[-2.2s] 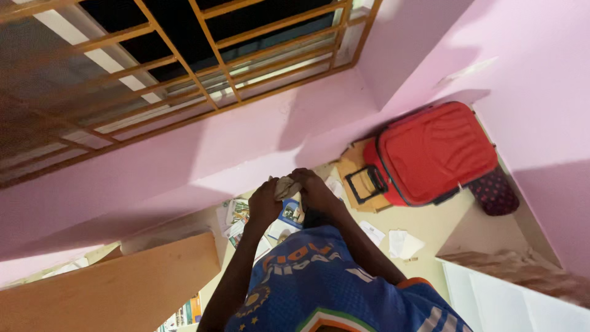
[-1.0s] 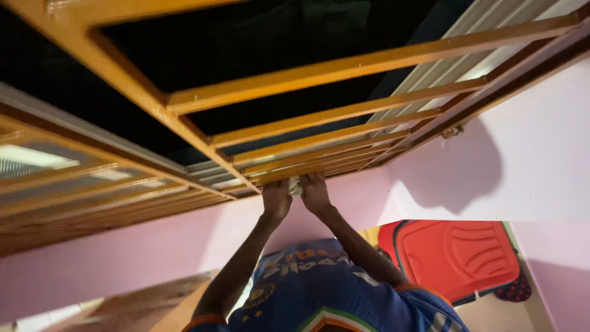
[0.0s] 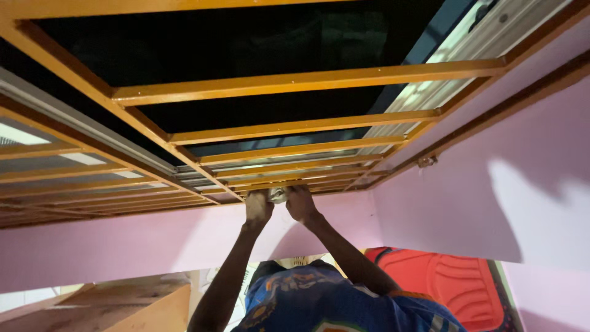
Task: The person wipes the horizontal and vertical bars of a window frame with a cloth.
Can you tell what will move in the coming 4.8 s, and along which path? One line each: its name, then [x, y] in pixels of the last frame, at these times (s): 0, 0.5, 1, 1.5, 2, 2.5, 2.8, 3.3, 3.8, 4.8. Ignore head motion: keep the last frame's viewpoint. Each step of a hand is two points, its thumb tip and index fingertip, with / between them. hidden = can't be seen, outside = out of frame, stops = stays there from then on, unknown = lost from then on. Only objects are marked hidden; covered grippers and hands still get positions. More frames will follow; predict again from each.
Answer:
crumpled off-white cloth: [277, 196] [278, 197] [272, 195] [273, 193] [324, 185] [294, 185] [269, 191] [329, 181] [277, 193] [318, 185]
left hand: [268, 197]/[269, 182] [270, 201]/[271, 185] [264, 203]/[266, 180] [266, 204]/[265, 180] [314, 197]/[317, 176] [285, 192]/[287, 177] [261, 197]/[264, 185] [317, 191]/[319, 176] [265, 201]/[268, 189] [309, 196]/[309, 185]
right hand: [290, 199]/[283, 180] [291, 200]/[284, 184] [278, 194]/[276, 181] [281, 199]/[280, 179] [332, 182]/[331, 167] [307, 188]/[301, 176] [280, 194]/[272, 180] [339, 182]/[335, 169] [289, 192]/[286, 184] [326, 185]/[324, 171]

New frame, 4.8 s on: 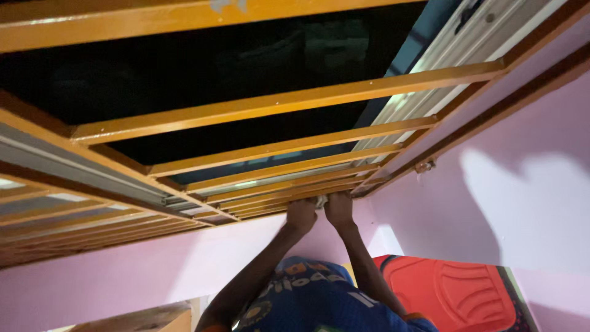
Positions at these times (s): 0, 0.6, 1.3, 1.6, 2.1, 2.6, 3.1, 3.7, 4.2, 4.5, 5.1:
crumpled off-white cloth: [321, 202] [270, 216] [278, 209] [322, 196] [288, 203] [266, 209] [299, 207] [289, 206] [282, 208] [326, 201] [269, 213]
left hand: [313, 213]/[312, 202] [258, 222]/[262, 205] [269, 213]/[268, 194] [314, 209]/[311, 193] [275, 210]/[277, 199] [257, 207]/[256, 190] [297, 217]/[292, 193] [286, 213]/[286, 198] [275, 216]/[274, 195] [317, 211]/[317, 191] [261, 217]/[264, 198]
right hand: [329, 201]/[326, 187] [288, 218]/[274, 206] [294, 210]/[285, 193] [335, 195]/[328, 180] [299, 202]/[297, 188] [276, 218]/[270, 196] [303, 207]/[305, 189] [292, 216]/[295, 186] [290, 211]/[284, 194] [329, 203]/[324, 183] [283, 216]/[274, 199]

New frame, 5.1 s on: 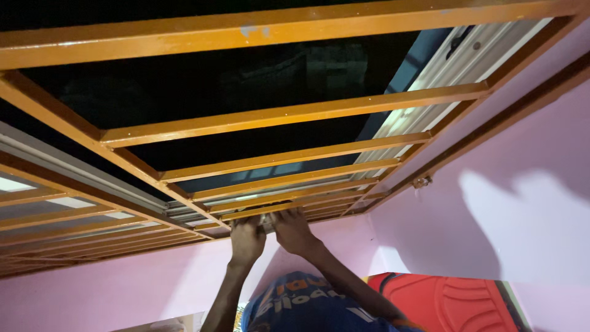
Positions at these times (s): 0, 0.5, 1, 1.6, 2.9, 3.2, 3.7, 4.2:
crumpled off-white cloth: [267, 223] [304, 217] [305, 218] [266, 219] [296, 215] [262, 221] [330, 209] [278, 218]
left hand: [259, 227]/[262, 208] [296, 227]/[297, 207] [296, 228]/[301, 210] [250, 228]/[259, 209] [286, 226]/[293, 209] [249, 227]/[256, 210] [316, 222]/[320, 205] [266, 225]/[275, 206]
right hand: [281, 226]/[272, 210] [318, 219]/[306, 204] [321, 221]/[309, 209] [281, 224]/[268, 208] [315, 218]/[301, 203] [279, 226]/[267, 210] [343, 211]/[327, 200] [298, 220]/[281, 207]

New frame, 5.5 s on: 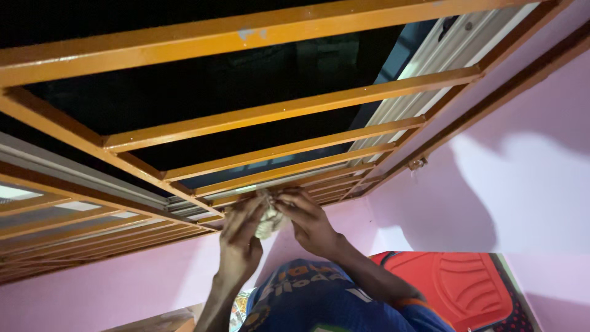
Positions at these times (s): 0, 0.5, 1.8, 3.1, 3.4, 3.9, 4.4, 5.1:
crumpled off-white cloth: [268, 216] [261, 206] [253, 204] [265, 197] [330, 185] [287, 218] [287, 199] [349, 182]
left hand: [245, 227]/[266, 203] [239, 220]/[249, 186] [228, 217]/[242, 179] [242, 211]/[254, 178] [309, 198]/[318, 172] [255, 222]/[274, 200] [254, 214]/[275, 175] [321, 203]/[335, 160]
right hand: [291, 214]/[273, 204] [283, 209]/[263, 183] [274, 204]/[255, 178] [288, 202]/[269, 178] [348, 193]/[334, 162] [312, 214]/[290, 197] [318, 200]/[293, 174] [372, 187]/[364, 150]

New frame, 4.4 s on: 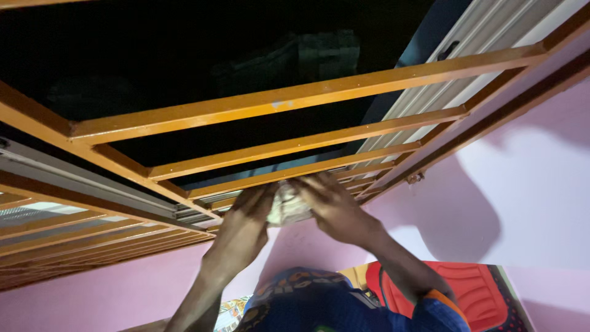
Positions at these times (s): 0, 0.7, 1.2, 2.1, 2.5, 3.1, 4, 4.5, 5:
crumpled off-white cloth: [288, 205] [346, 189] [266, 207] [291, 202] [260, 215] [298, 195] [271, 194] [373, 175] [269, 195]
left hand: [256, 219]/[276, 182] [320, 208]/[333, 168] [236, 225]/[246, 187] [264, 218]/[276, 187] [225, 226]/[247, 200] [258, 204]/[278, 173] [232, 213]/[254, 169] [329, 188]/[352, 151] [235, 216]/[250, 177]
right hand: [317, 205]/[293, 181] [368, 193]/[360, 159] [300, 216]/[279, 184] [319, 207]/[302, 181] [289, 211]/[270, 196] [335, 198]/[310, 169] [316, 195]/[286, 171] [406, 182]/[383, 149] [298, 191]/[280, 171]

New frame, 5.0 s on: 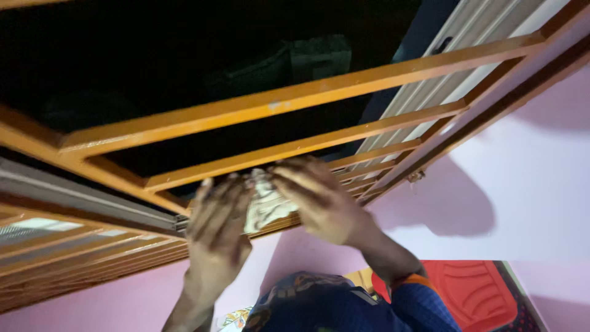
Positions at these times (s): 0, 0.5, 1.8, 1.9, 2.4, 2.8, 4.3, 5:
crumpled off-white cloth: [265, 203] [231, 218] [255, 226] [253, 226] [260, 232] [254, 237] [249, 241] [256, 244]
left hand: [232, 225]/[246, 185] [221, 229]/[217, 202] [250, 228]/[245, 209] [249, 231]/[244, 210] [253, 239]/[248, 224] [252, 238]/[246, 232] [240, 237]/[242, 235] [249, 240]/[247, 235]
right hand: [295, 198]/[276, 178] [252, 216]/[241, 197] [274, 234]/[263, 217] [275, 237]/[262, 219] [276, 237]/[268, 226] [272, 240]/[263, 228] [268, 247]/[263, 234] [268, 245]/[263, 239]

